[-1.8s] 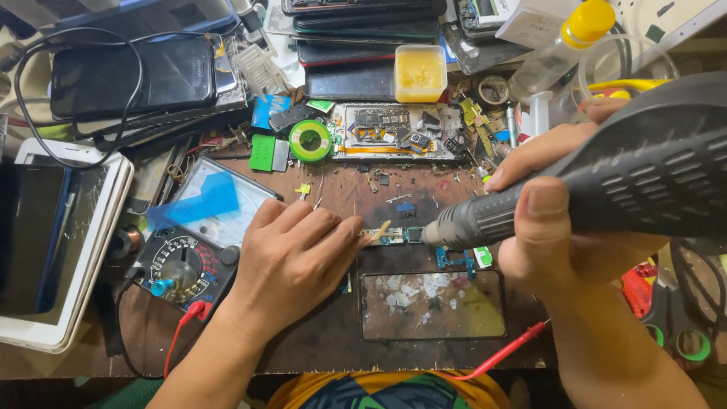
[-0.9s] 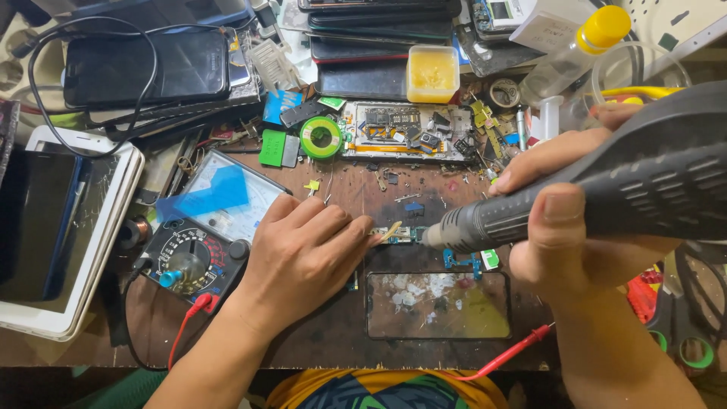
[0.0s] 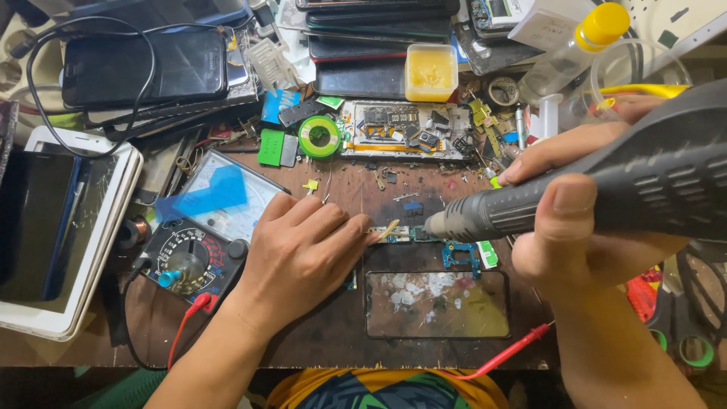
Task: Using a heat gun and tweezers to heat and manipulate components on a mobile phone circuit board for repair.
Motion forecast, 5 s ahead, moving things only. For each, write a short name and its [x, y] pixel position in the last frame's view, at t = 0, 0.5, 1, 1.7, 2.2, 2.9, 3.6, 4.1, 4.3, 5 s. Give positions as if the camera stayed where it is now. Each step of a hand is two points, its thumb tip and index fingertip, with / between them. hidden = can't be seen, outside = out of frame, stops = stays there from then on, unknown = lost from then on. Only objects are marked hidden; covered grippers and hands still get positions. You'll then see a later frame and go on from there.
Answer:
dark gray heat gun: [613, 180] [616, 185] [617, 179] [616, 182] [617, 186] [621, 186] [626, 181] stops
right hand: [565, 170]/[556, 174] [548, 186]/[549, 182] [568, 167]/[532, 205] [563, 172]/[528, 203] [542, 185]/[525, 210] [544, 183]/[537, 194] [549, 176]/[614, 128] [553, 172]/[523, 202] [551, 170]/[532, 199] [554, 167]/[523, 198]

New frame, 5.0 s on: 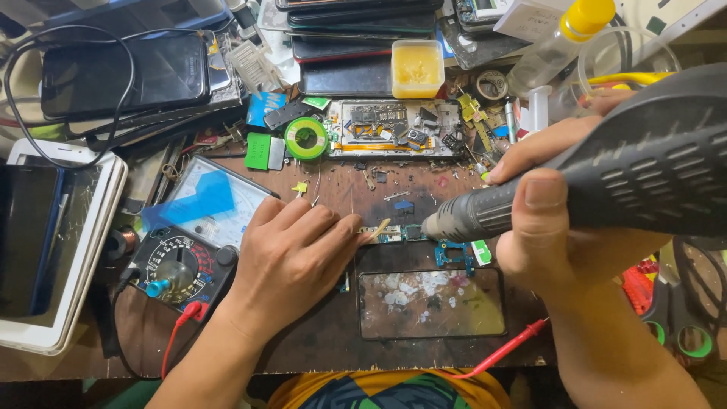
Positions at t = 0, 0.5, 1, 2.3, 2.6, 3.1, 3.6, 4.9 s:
right hand: [536, 163]/[508, 195] [529, 178]/[558, 139] [536, 170]/[525, 189] [535, 172]/[517, 197] [528, 181]/[527, 172] [533, 171]/[524, 178] [528, 178]/[539, 155] [527, 172]/[511, 205]

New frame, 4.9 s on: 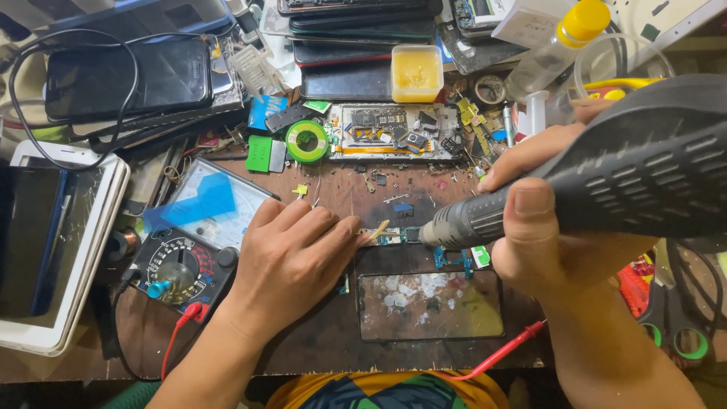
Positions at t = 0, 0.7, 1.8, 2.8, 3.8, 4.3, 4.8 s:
dark gray heat gun: [605, 181] [608, 177] [605, 186] [610, 182] [605, 197] [605, 187] [618, 172]
left hand: [369, 230]/[347, 234] [371, 230]/[348, 234] [371, 229]/[346, 234] [364, 229]/[343, 233] [266, 18]/outside unknown
right hand: [525, 173]/[509, 207] [536, 169]/[513, 196] [524, 181]/[520, 184] [520, 182]/[616, 114] [528, 191]/[530, 195] [524, 183]/[509, 201] [544, 173]/[574, 139]

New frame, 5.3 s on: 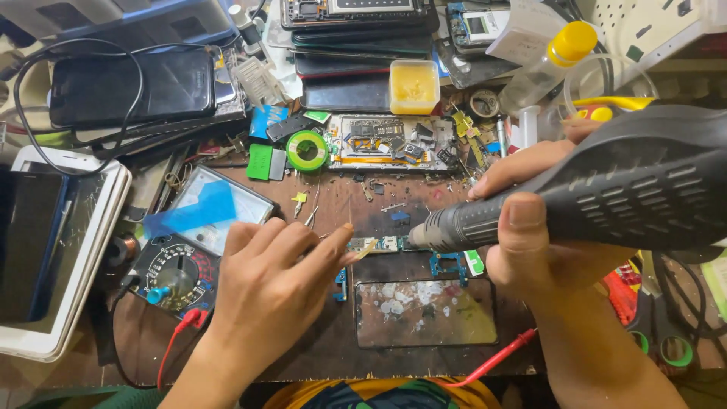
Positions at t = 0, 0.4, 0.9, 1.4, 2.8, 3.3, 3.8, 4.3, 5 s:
left hand: [351, 247]/[350, 233] [362, 238]/[361, 230] [365, 235]/[362, 225] [365, 239]/[360, 230] [359, 237]/[353, 230] [362, 239]/[353, 232] stops
right hand: [515, 191]/[501, 205] [521, 191]/[522, 185] [532, 178]/[510, 202] [525, 187]/[513, 201] [529, 185]/[610, 131] [527, 189]/[518, 197] [532, 182]/[501, 209] [518, 191]/[506, 223] [525, 187]/[509, 213]

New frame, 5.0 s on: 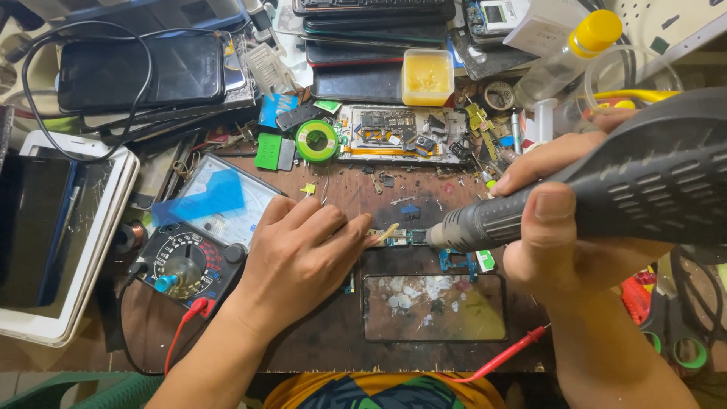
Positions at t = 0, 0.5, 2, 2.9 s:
right hand: [548, 179]/[527, 207] [553, 174]/[548, 184] [556, 178]/[522, 202] [545, 178]/[518, 214]

